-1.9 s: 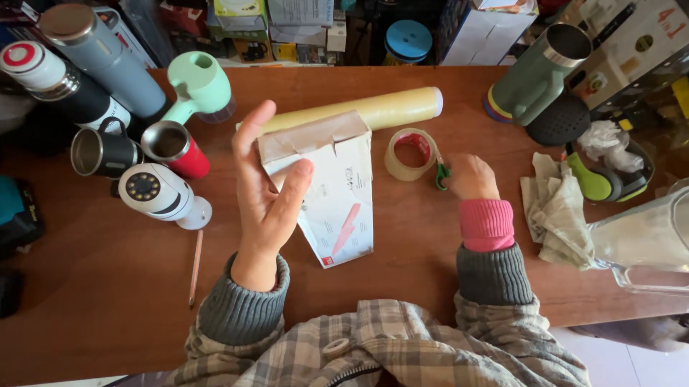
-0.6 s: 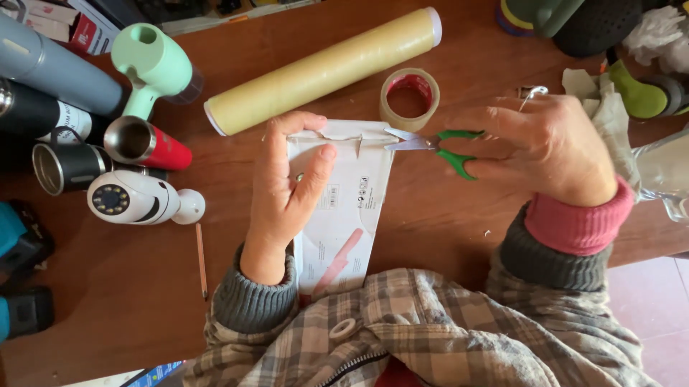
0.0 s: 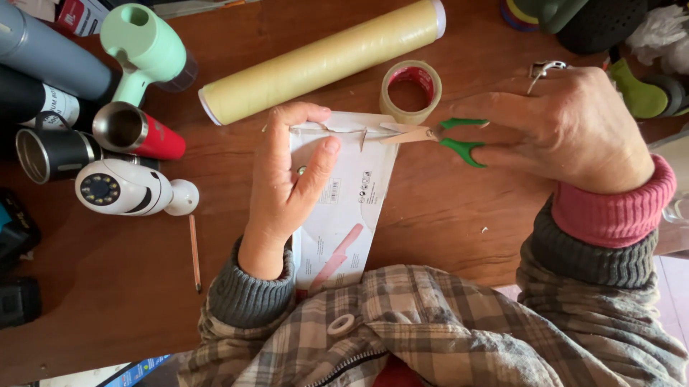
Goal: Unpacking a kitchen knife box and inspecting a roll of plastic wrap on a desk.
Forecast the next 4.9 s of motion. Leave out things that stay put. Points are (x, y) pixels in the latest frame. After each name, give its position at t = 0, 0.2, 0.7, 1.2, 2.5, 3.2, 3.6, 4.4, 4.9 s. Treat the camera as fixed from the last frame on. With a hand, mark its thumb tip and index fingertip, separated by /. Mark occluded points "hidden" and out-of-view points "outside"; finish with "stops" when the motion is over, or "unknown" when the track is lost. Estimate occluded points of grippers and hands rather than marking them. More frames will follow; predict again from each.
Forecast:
white kitchen knife box: (338, 199) (339, 199) (338, 200) (339, 202) (342, 204) (342, 209) (343, 205) (319, 186) (293, 171)
green-handled scissors: (433, 134) (433, 133) (429, 133) (430, 134) (434, 133) (441, 145) (437, 165) (437, 173) (437, 173)
left hand: (334, 144)/(323, 117) (336, 144)/(322, 116) (335, 145)/(324, 118) (337, 145)/(327, 120) (341, 148)/(329, 124) (345, 153)/(329, 113) (309, 138)/(322, 103) (228, 146)/(235, 121) (178, 143)/(201, 106)
right hand: (471, 150)/(459, 110) (465, 148)/(456, 111) (465, 152)/(452, 116) (465, 153)/(456, 116) (470, 146)/(450, 112) (466, 160)/(480, 145) (450, 181)/(456, 172) (365, 204)/(360, 147) (361, 228)/(360, 184)

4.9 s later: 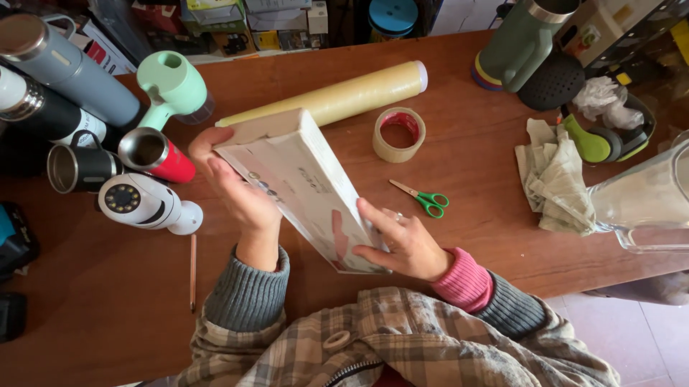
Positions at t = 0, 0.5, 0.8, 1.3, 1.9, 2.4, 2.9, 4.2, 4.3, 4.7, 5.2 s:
white kitchen knife box: (305, 191) (364, 194) (345, 200) (315, 200) (311, 213) (338, 178) (327, 198) (323, 209) (306, 201) (304, 197) (335, 219)
green-handled scissors: (420, 197) (420, 197) (420, 197) (420, 197) (420, 197) (420, 197) (420, 197) (420, 197) (420, 197) (407, 205) (450, 173)
left hand: (220, 157)/(238, 133) (267, 181)/(277, 162) (256, 202)/(253, 191) (228, 204)/(224, 190) (250, 216)/(244, 190) (281, 220)/(275, 190) (314, 181)/(292, 138) (376, 248)/(303, 179) (357, 222)/(276, 157) (349, 204)/(258, 134) (375, 230)/(344, 148)
right hand: (356, 249)/(358, 206) (387, 224)/(375, 215) (381, 222)/(368, 218) (400, 206)/(409, 177) (391, 235)/(395, 203) (405, 190)/(426, 160) (376, 205)/(374, 161) (436, 183)/(400, 163) (416, 176)/(407, 141) (394, 206)/(401, 193) (438, 175)/(449, 160)

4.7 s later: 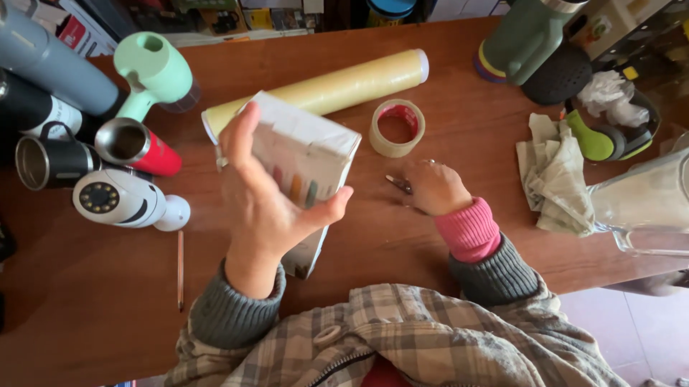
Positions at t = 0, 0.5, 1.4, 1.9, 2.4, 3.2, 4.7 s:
white kitchen knife box: (301, 177) (333, 202) (271, 191) stops
green-handled scissors: (407, 187) (451, 154) (459, 168) stops
roll of clear packing tape: (397, 128) (397, 128) (376, 150) (357, 151) (360, 146) (365, 152) (356, 148)
left hand: (350, 185)/(250, 108) (374, 212)/(342, 126) (381, 209)/(354, 149) (360, 201)/(356, 172) (358, 196)/(359, 174) (360, 200)/(366, 172) (357, 198)/(369, 178)
right hand: (394, 188)/(401, 175) (439, 156)/(451, 140) (392, 186)/(385, 177) (392, 184)/(388, 168) (386, 181)/(386, 171) (387, 181)/(394, 180) (391, 182)/(388, 174)

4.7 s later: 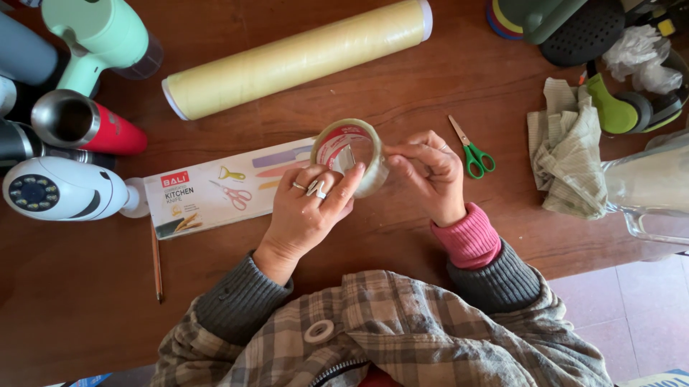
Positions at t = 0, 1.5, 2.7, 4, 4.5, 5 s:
roll of clear packing tape: (350, 157) (352, 162) (350, 166) (356, 177) stops
left hand: (350, 183)/(365, 162) (347, 189)/(364, 163) (353, 196)/(354, 161) (358, 205)/(361, 165) stops
right hand: (391, 163)/(387, 153) (390, 160)/(392, 155) (386, 170)/(393, 164) (386, 174)/(389, 167) (382, 157)/(399, 167) (387, 165)/(388, 156)

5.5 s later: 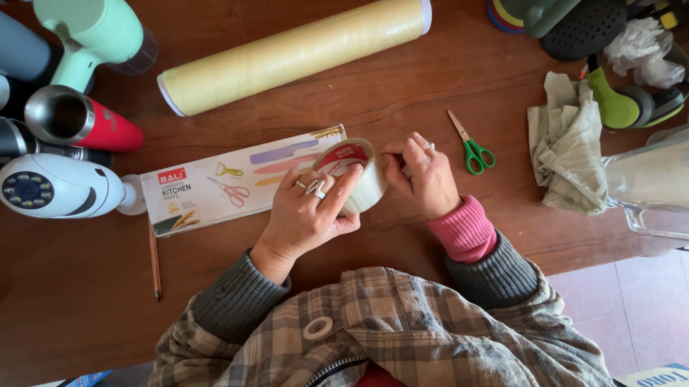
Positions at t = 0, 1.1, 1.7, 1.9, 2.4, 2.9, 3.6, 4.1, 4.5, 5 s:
roll of clear packing tape: (350, 175) (338, 175) (309, 167) (330, 190) (358, 237) (350, 232) (366, 186) (372, 192) (375, 210) (375, 215)
left hand: (357, 199)/(362, 164) (369, 198)/(358, 153) (350, 179)/(335, 138) (367, 215)/(346, 150) (366, 254)/(363, 184) (351, 249)/(356, 176) (364, 228)/(360, 164) (369, 230)/(366, 177) (375, 230)/(356, 188) (381, 214)/(353, 196)
right hand: (383, 156)/(384, 154) (401, 156)/(406, 158) (406, 164)/(411, 168) (415, 157)/(417, 157) (409, 142)/(405, 142) (376, 188)/(373, 187) (394, 165)/(391, 155) (390, 163)/(390, 159) (413, 148)/(413, 151) (407, 165)/(410, 157)

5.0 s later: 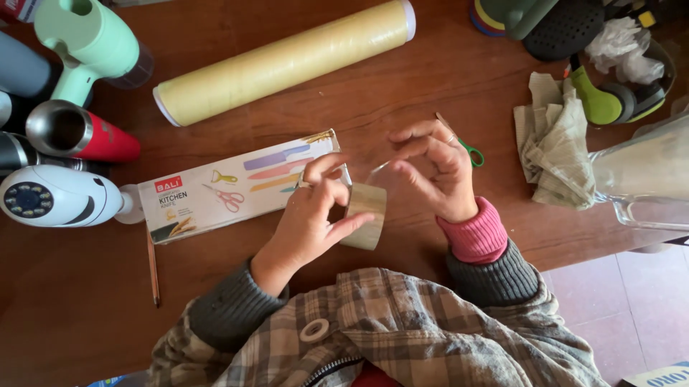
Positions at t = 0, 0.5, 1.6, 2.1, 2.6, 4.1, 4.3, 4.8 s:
green-handled scissors: (463, 145) (463, 145) (447, 158) (418, 192) (412, 192) (439, 150) (443, 144) (433, 145)
strip of clear tape: (378, 172) (374, 178) (381, 172) (382, 165) (378, 161) (364, 132) (358, 132) (354, 140)
left hand: (370, 215)/(341, 199) (371, 196)/(377, 185) (367, 197)/(378, 177) (371, 197)/(377, 169) (371, 197)/(376, 172) (367, 198)/(361, 141) (372, 213)/(356, 139) (373, 231)/(354, 142)
right hand: (390, 167)/(393, 159) (384, 173)/(382, 167) (464, 176)/(462, 154) (449, 224)/(436, 187) (444, 212)/(440, 193) (454, 172)/(468, 149) (452, 178)/(453, 165) (380, 251)/(376, 182)

